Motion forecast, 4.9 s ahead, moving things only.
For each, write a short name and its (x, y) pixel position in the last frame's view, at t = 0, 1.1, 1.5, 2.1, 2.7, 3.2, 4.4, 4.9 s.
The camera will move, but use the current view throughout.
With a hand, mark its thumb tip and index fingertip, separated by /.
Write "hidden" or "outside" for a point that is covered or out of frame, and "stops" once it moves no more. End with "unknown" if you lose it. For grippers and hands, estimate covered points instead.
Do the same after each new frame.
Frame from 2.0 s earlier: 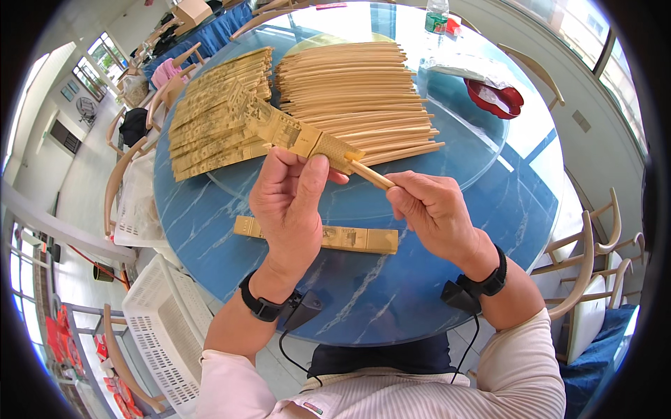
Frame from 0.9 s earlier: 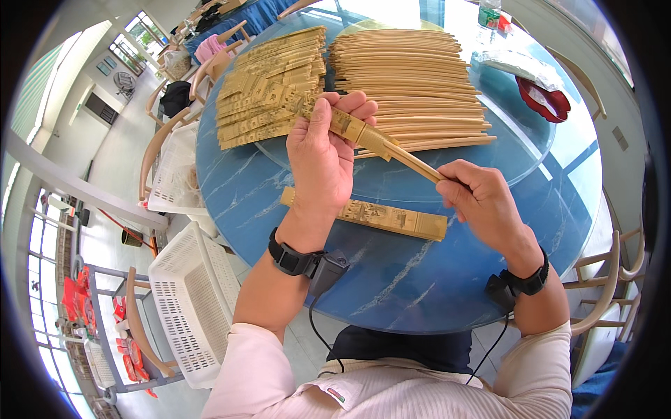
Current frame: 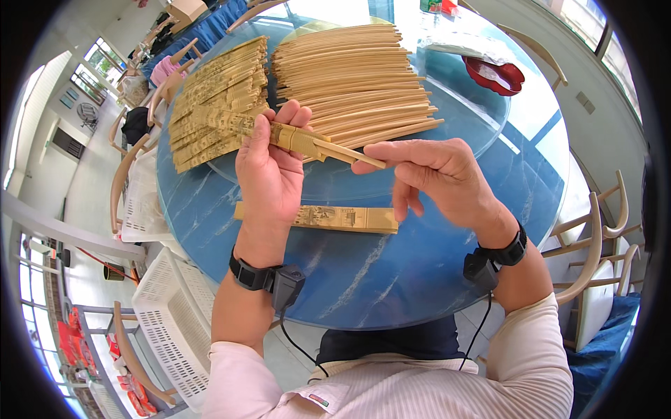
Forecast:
gold printed paper chopstick sleeve: (257, 129) (296, 122) (311, 123) (325, 124) (215, 80) hidden hidden hidden
pair of wooden chopsticks: hidden hidden hidden hidden hidden hidden (370, 149) (416, 154)
left hand: (256, 118)/(273, 113) (264, 116)/(265, 104) (231, 113)/(237, 111) (240, 111)/(249, 116) (269, 69)/(285, 75) (210, 137)/(211, 144) (303, 174)/(299, 167) (338, 157)/(334, 151)
right hand: (398, 167)/(370, 150) (397, 154)/(393, 163) (411, 145)/(409, 154) (419, 140)/(428, 156) (408, 130)/(401, 137) (400, 146)/(403, 160) (445, 91)/(438, 96) (377, 160)/(387, 151)

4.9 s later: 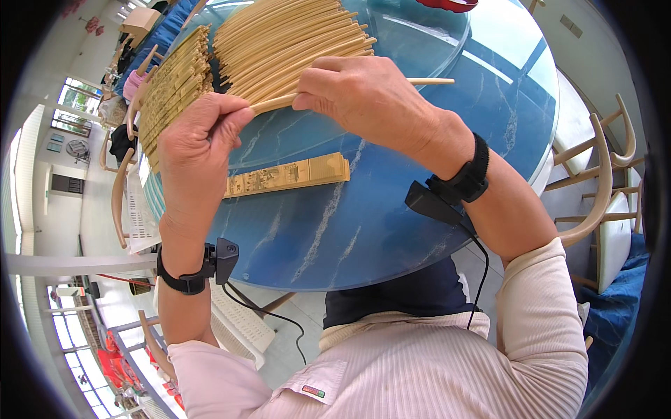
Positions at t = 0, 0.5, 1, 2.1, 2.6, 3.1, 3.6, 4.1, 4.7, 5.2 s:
gold printed paper chopstick sleeve: (273, 178) (273, 178) (273, 178) (274, 89) (237, 81) (226, 97) (224, 98) (236, 93) (226, 84) (245, 75)
pair of wooden chopsticks: (341, 89) (315, 69) (362, 76) (353, 68) (318, 73) (327, 92) (323, 95) (313, 107) (304, 112) (293, 114)
left hand: (252, 116)/(246, 112) (238, 117)/(237, 108) (315, 193)/(308, 159) (315, 155)/(315, 146) (229, 96)/(238, 97) (209, 112)/(216, 110) (210, 115)/(214, 111) (228, 111)/(233, 114) (232, 110)/(238, 116) (309, 119)/(311, 105)
right hand: (300, 107)/(310, 95) (294, 74)/(309, 72) (333, 16)/(339, 56) (311, 76)/(323, 69) (315, 78)/(319, 82) (318, 106)/(327, 92) (313, 100)/(320, 93) (307, 114)/(308, 107) (302, 111)/(321, 136) (290, 115)/(303, 93)

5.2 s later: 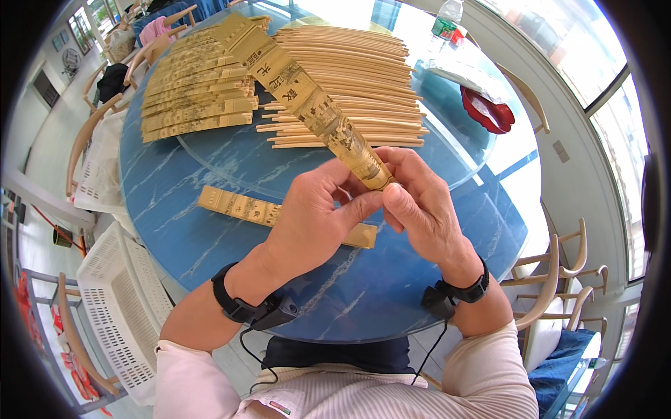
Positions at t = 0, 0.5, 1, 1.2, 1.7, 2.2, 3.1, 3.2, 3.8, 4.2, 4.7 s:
gold printed paper chopstick sleeve: (309, 103) (230, 100) (269, 112) (235, 101) (224, 101) (260, 116) (255, 117) (262, 108) (258, 135) (250, 153) (221, 140)
pair of wooden chopsticks: (355, 174) (338, 167) (362, 181) (342, 163) (333, 157) (358, 178) (354, 177) (361, 182) (362, 190) (350, 203) (322, 191)
left hand: (381, 192)/(380, 177) (245, 100)/(263, 91) (300, 127)/(315, 123) (256, 102)/(274, 98) (236, 96)/(254, 94) (277, 120)/(296, 115) (280, 123)/(296, 117) (295, 124)/(309, 119) (183, 99)/(209, 84) (154, 106)/(171, 92) (161, 89)/(182, 91)
right hand: (382, 187)/(372, 160) (369, 192)/(367, 195) (365, 192)/(357, 192) (372, 185)/(361, 174) (386, 183)/(369, 169) (374, 186)/(364, 183) (373, 185)/(365, 185) (370, 189)/(364, 190) (369, 198)/(370, 207) (357, 209)/(362, 219) (350, 207)/(354, 217)

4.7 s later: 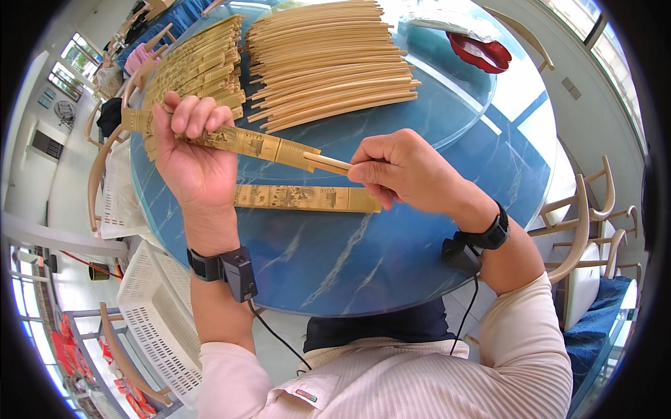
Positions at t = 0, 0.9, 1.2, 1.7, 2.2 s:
gold printed paper chopstick sleeve: (215, 136) (244, 153) (244, 152) (250, 144) (264, 79)
pair of wooden chopsticks: (323, 162) (350, 182) (349, 182) (351, 179) hidden
left hand: (149, 107)/(166, 103) (187, 114)/(229, 137) (183, 113)/(226, 128) (200, 109)/(241, 131) (330, 119)/(332, 110)
right hand: (354, 172)/(360, 182) (357, 191)/(349, 186) (352, 189)/(351, 188) (353, 181)/(356, 185) (371, 148)/(372, 154)

